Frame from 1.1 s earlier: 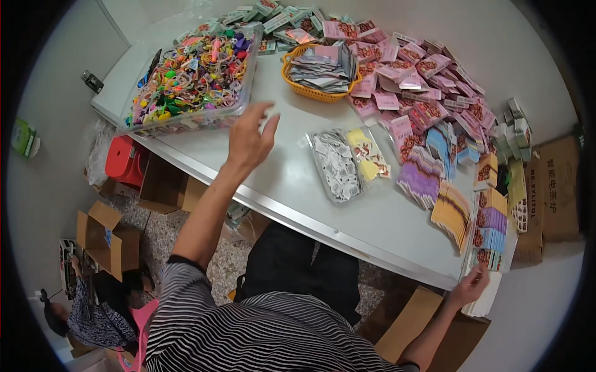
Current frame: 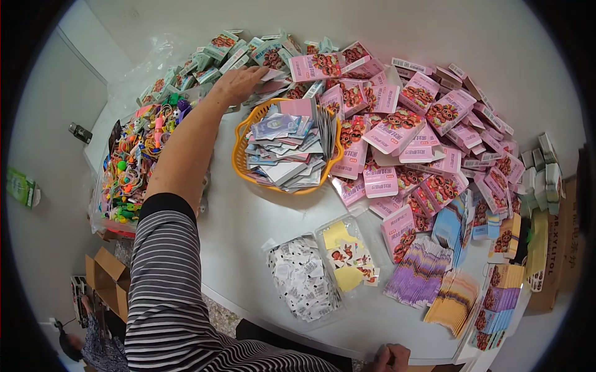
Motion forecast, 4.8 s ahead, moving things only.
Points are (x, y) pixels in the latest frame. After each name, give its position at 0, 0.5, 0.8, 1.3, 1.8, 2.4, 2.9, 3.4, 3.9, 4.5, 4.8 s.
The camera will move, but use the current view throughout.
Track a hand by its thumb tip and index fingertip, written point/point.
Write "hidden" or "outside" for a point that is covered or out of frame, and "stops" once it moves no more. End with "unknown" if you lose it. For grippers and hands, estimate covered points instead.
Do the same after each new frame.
small green printed carton: (268, 83) (193, 47) (76, 239) outside outside outside outside outside outside outside outside
blue and silver flat packet: hidden (188, 33) (51, 184) outside outside outside outside hidden hidden hidden hidden
small yellow sticker: hidden hidden hidden hidden hidden hidden hidden hidden hidden (286, 360) outside
left hand: (251, 86)/(267, 70) (194, 62)/(188, 50) (75, 232)/(74, 197) outside outside/(212, 371) outside outside outside outside outside/(218, 369) outside
right hand: (386, 350)/(389, 346) outside outside outside outside outside outside outside/(301, 362) (293, 328)/(289, 315) (289, 368)/(293, 359) outside

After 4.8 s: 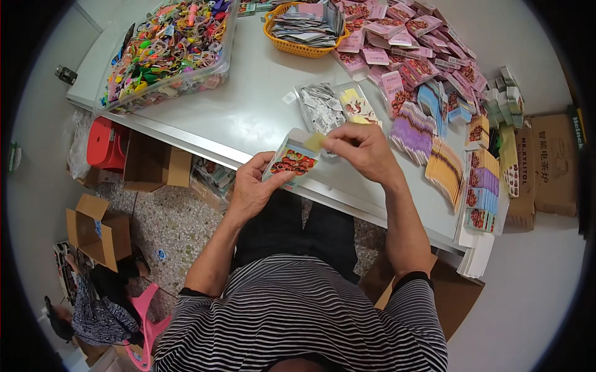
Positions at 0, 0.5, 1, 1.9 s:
small green printed carton: (293, 161) (280, 161) (278, 161) (274, 161)
left hand: (289, 173)/(286, 156) (277, 174)/(273, 158) unknown
right hand: (328, 142)/(326, 142) (327, 104)/(327, 98) (333, 95)/(332, 92) (343, 103)/(346, 108)

